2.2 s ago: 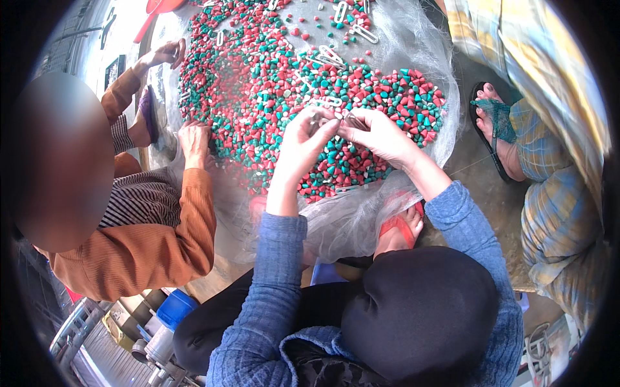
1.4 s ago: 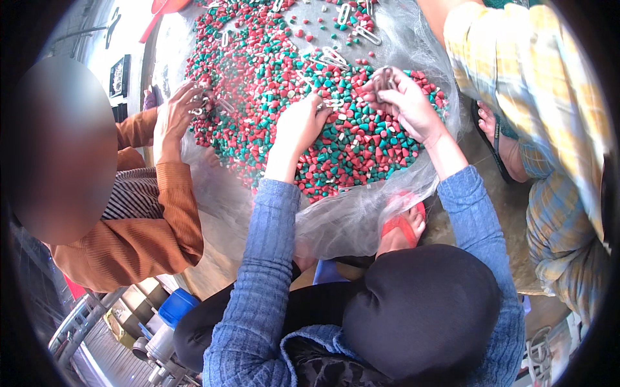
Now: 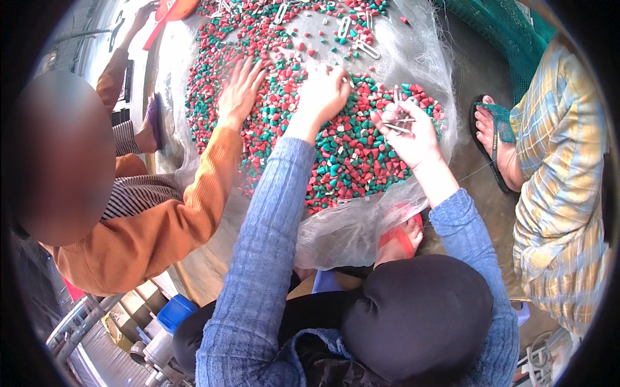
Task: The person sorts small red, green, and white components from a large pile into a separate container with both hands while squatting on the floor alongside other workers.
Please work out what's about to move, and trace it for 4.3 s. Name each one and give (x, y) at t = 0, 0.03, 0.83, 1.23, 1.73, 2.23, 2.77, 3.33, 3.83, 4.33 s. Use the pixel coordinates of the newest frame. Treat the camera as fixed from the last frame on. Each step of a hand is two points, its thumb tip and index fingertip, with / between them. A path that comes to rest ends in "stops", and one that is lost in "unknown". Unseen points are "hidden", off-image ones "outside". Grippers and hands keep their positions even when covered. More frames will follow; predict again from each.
bunch of silver metal clips: (399, 120) (403, 120) (340, 138) (361, 118) (370, 143) (430, 126) (415, 123) (390, 152) (398, 147) (396, 147)
silver metal clip: hidden hidden hidden hidden hidden (385, 157) (345, 124) hidden hidden hidden
left hand: (346, 83)/(343, 76) (350, 91)/(346, 84) (299, 144)/(300, 136) (313, 132)/(313, 125) (326, 122)/(328, 119) (379, 162)/(377, 150) (344, 129)/(341, 122) (315, 86)/(313, 84) (318, 133)/(315, 129) (342, 130)/(337, 111)
right hand: (401, 102)/(396, 103) (406, 101)/(400, 101) (338, 141)/(341, 134) (352, 120)/(346, 123) (369, 123)/(364, 123) (417, 130)/(412, 118) (406, 125)/(399, 123) (396, 130)/(376, 131) (406, 125)/(389, 121) (402, 126)/(387, 121)

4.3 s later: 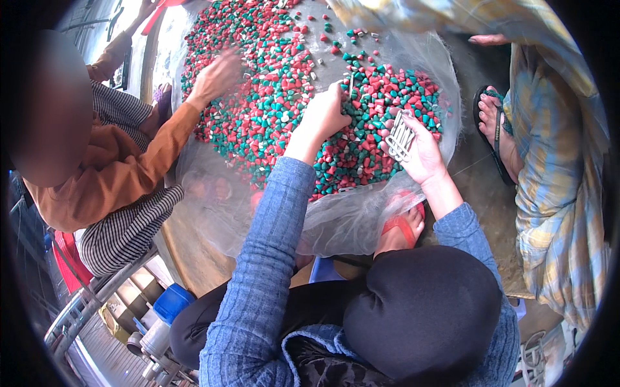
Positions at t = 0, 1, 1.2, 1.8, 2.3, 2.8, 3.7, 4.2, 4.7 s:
bunch of silver metal clips: (400, 136) (397, 130) (396, 132) (389, 137) (370, 133) (377, 135) (393, 133) (389, 133) (388, 146)
silver metal clip: hidden (349, 101) (341, 99) (341, 104) (318, 120) hidden hidden hidden hidden
silver metal clip: hidden hidden hidden hidden hidden hidden (321, 93) (334, 103) (324, 102)
left hand: (345, 118)/(340, 98) (350, 103)/(344, 96) (348, 103)/(341, 98) (336, 112)/(331, 104) (320, 124)/(324, 104) (328, 135)/(339, 116) (330, 99)/(320, 97) (326, 100)/(333, 93) (337, 107)/(334, 105)
right hand: (408, 115)/(392, 110) (399, 115)/(395, 110) (396, 115)/(388, 109) (388, 121)/(375, 112) (366, 121)/(365, 111) (364, 126)/(366, 114) (400, 107)/(384, 105) (399, 108)/(379, 104) (359, 46)/(357, 40)

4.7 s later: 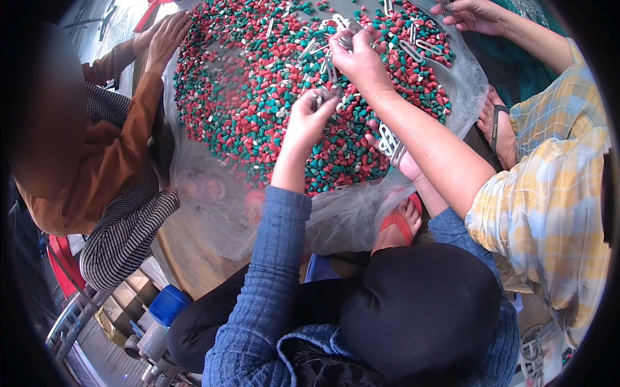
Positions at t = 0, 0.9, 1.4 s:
bunch of silver metal clips: (389, 143) (346, 129) (334, 117)
left hand: (338, 103)/(334, 101) (318, 111)/(341, 99) (307, 118)/(327, 102)
right hand: (361, 41)/(360, 35) (336, 134)/(342, 109) (317, 182)/(305, 141)

